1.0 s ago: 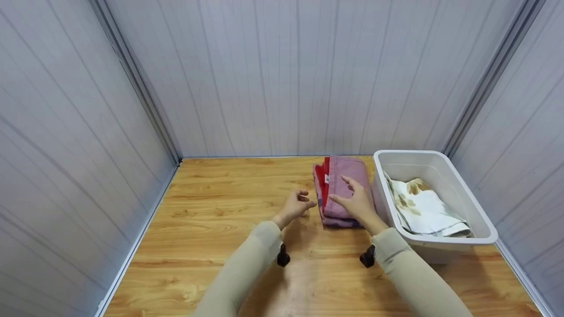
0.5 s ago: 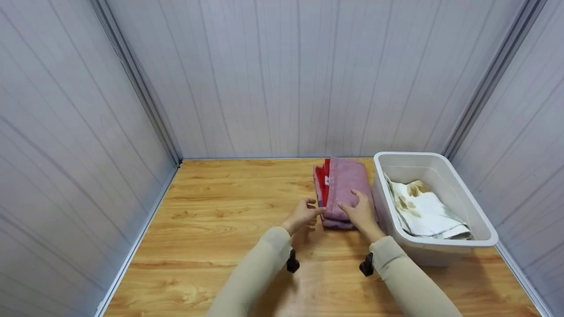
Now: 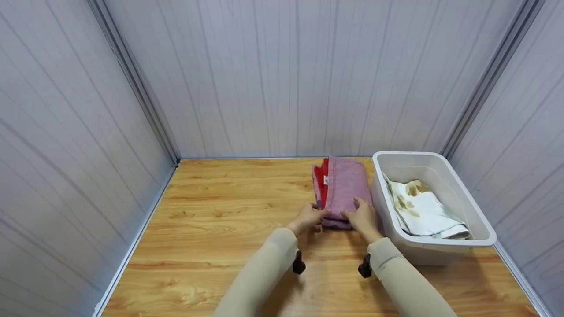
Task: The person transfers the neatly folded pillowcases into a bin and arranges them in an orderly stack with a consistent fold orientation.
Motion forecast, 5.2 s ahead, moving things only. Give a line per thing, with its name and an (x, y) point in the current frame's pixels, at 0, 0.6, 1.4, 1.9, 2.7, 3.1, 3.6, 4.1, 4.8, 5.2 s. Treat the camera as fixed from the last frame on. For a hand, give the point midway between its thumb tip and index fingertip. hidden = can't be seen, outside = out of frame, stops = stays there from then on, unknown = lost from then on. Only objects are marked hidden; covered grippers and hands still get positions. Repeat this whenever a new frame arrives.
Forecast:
stack of folded pink and red pillowcases: (342, 193) (342, 193) (327, 200) (315, 210) (314, 211) (313, 214) (309, 217) (306, 218) (305, 206) (303, 196)
left hand: (323, 209) (324, 210) (303, 217) (288, 227) (286, 209) (295, 212) (294, 212) (289, 210) (285, 200) (282, 192)
right hand: (347, 203) (344, 207) (337, 205) (335, 202) (334, 206) (329, 211) (325, 212) (324, 212) (323, 200) (323, 190)

